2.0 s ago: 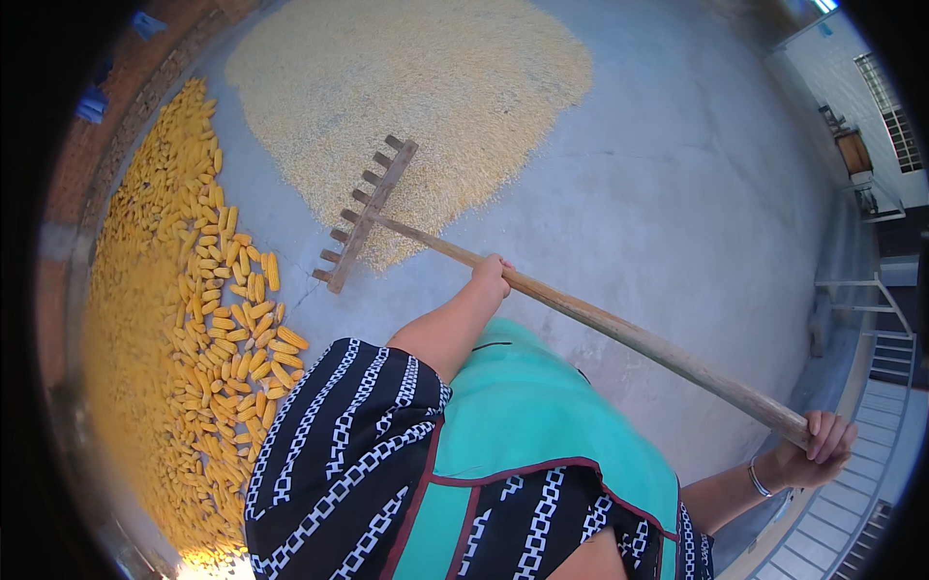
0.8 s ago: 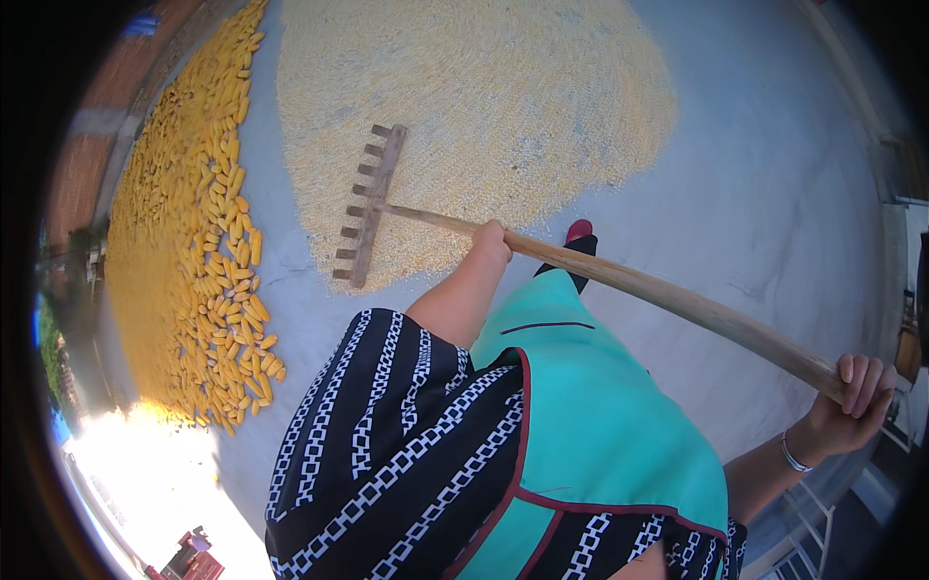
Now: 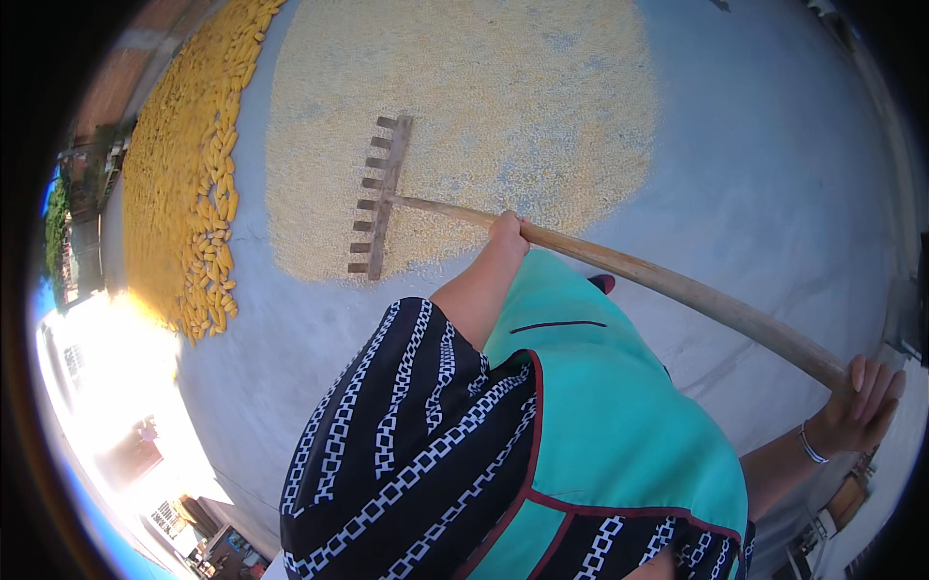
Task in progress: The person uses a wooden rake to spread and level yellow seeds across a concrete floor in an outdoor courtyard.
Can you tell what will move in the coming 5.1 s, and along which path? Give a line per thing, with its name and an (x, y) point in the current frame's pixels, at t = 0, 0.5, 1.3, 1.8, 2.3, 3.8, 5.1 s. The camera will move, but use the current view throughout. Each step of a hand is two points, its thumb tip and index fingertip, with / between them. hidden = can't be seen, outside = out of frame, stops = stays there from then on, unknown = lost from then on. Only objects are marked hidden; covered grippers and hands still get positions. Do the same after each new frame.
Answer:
wooden rake: (476, 217) (671, 143) (814, 152) (835, 160) (820, 108) hidden outside
left hand: (516, 214)/(515, 217) (649, 161)/(648, 165) (785, 158)/(783, 161) (821, 166)/(819, 171) (825, 120)/(823, 124) outside outside

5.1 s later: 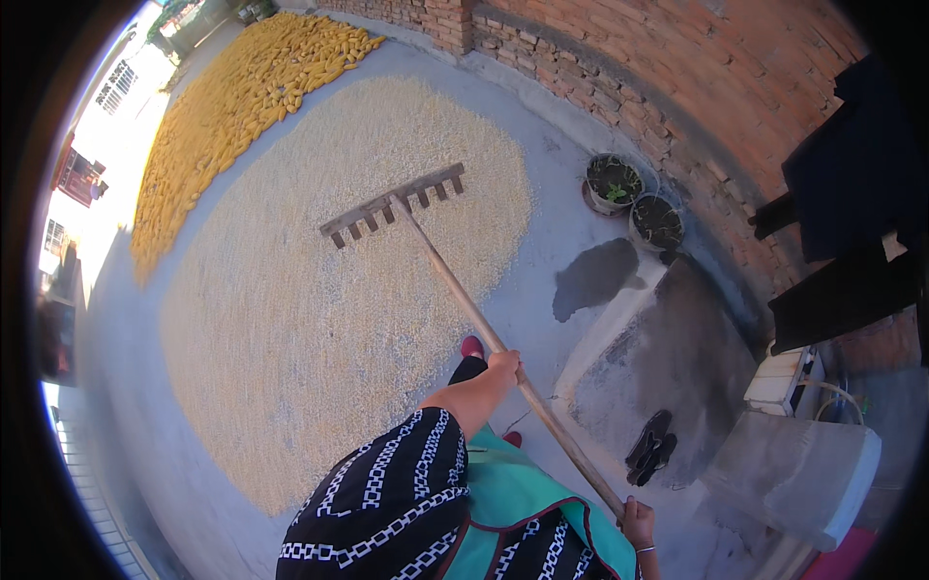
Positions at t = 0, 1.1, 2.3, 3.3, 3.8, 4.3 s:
wooden rake: (467, 307) (402, 71) (416, 61) (493, 191) (486, 322) (472, 418)
left hand: (516, 353)/(516, 355) (441, 93)/(441, 96) (459, 95)/(457, 103) (542, 240)/(538, 253) (523, 361)/(519, 366) (512, 453)/(512, 454)
right hand: (633, 497)/(623, 513) (467, 101)/(468, 104) (466, 95)/(465, 97) (623, 360)/(618, 367) (564, 542)/(558, 541) outside

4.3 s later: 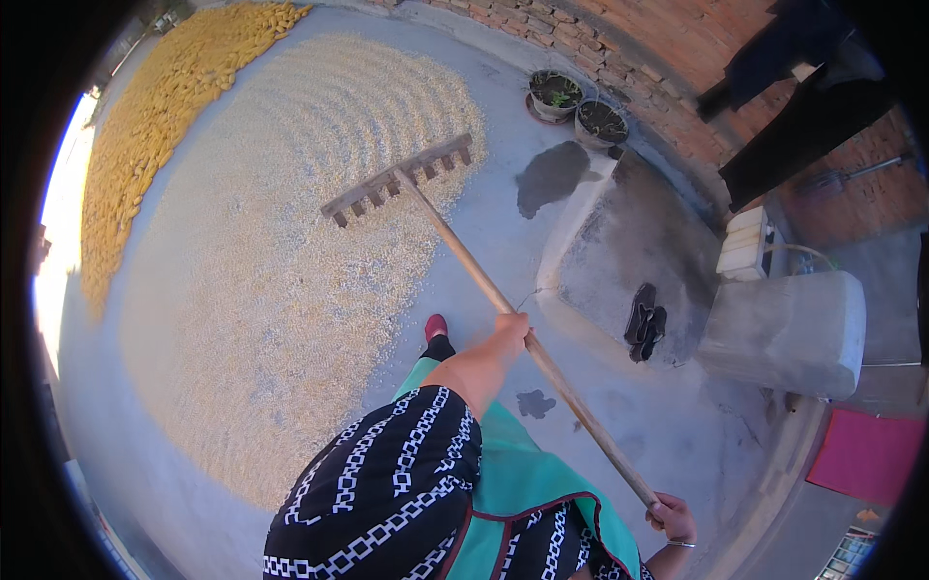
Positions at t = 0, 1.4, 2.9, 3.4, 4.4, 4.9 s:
wooden rake: (479, 275) (203, 109) (123, 221) (148, 315) (357, 537) (390, 571)
left hand: (524, 314)/(523, 319) (245, 114)/(247, 118) (156, 225)/(160, 229) (194, 326)/(200, 330) (392, 508)/(397, 508) (432, 568)/(433, 567)
right hand: (658, 503)/(649, 501) (237, 121)/(247, 117) (138, 252)/(144, 237) (187, 397)/(190, 370) outside outside

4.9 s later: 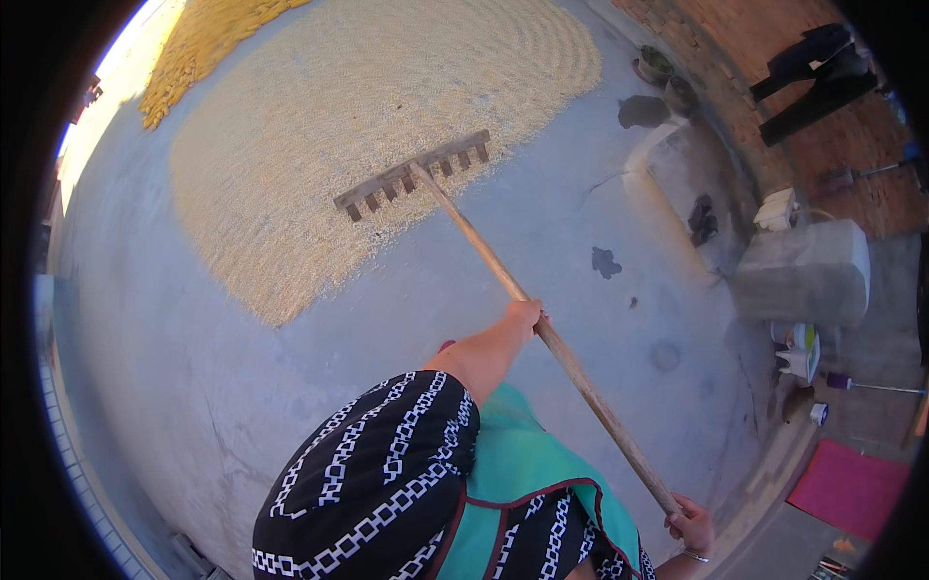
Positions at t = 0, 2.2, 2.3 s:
wooden rake: (501, 274) (176, 76) (174, 76)
left hand: (539, 304)/(539, 306) (201, 84)/(202, 86) (199, 83)/(199, 85)
right hand: (673, 518)/(674, 499) (180, 100)/(190, 85) (178, 99)/(187, 84)

